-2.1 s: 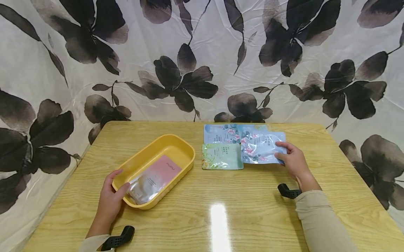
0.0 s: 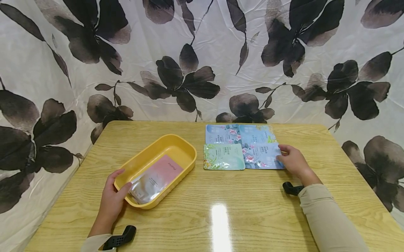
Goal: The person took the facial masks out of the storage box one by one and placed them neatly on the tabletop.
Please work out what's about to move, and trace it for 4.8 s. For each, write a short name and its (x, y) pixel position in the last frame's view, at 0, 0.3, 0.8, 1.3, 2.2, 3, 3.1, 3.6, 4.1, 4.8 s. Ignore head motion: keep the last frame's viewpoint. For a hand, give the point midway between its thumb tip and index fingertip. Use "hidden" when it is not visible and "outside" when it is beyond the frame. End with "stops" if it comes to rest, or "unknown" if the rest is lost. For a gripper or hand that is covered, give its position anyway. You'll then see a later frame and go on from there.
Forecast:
right hand: (270, 150) (266, 147) (220, 140) (174, 150) (163, 165) (163, 164) (163, 164) (164, 161) (164, 162) (161, 164)

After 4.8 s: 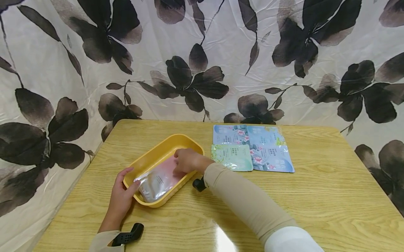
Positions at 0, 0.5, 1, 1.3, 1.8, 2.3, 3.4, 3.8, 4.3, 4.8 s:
pink and silver facial mask packet: (163, 178) (163, 178) (161, 177) (159, 176) (162, 167) (205, 156) (235, 180) (236, 180) (235, 180) (241, 177)
right hand: (169, 164) (167, 162) (161, 163) (156, 168) (163, 160) (208, 151) (237, 177) (238, 177) (239, 176) (237, 163)

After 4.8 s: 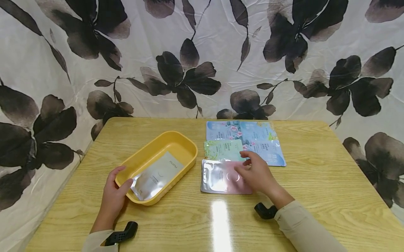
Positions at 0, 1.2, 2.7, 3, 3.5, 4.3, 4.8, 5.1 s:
pale green and silver facial mask packet: (157, 176) (157, 176) (155, 174) (156, 171) (170, 153) (256, 151) (284, 172) (278, 176)
right hand: (230, 159) (153, 161) (156, 166) (158, 161) (176, 143) (261, 145) (288, 166) (283, 171)

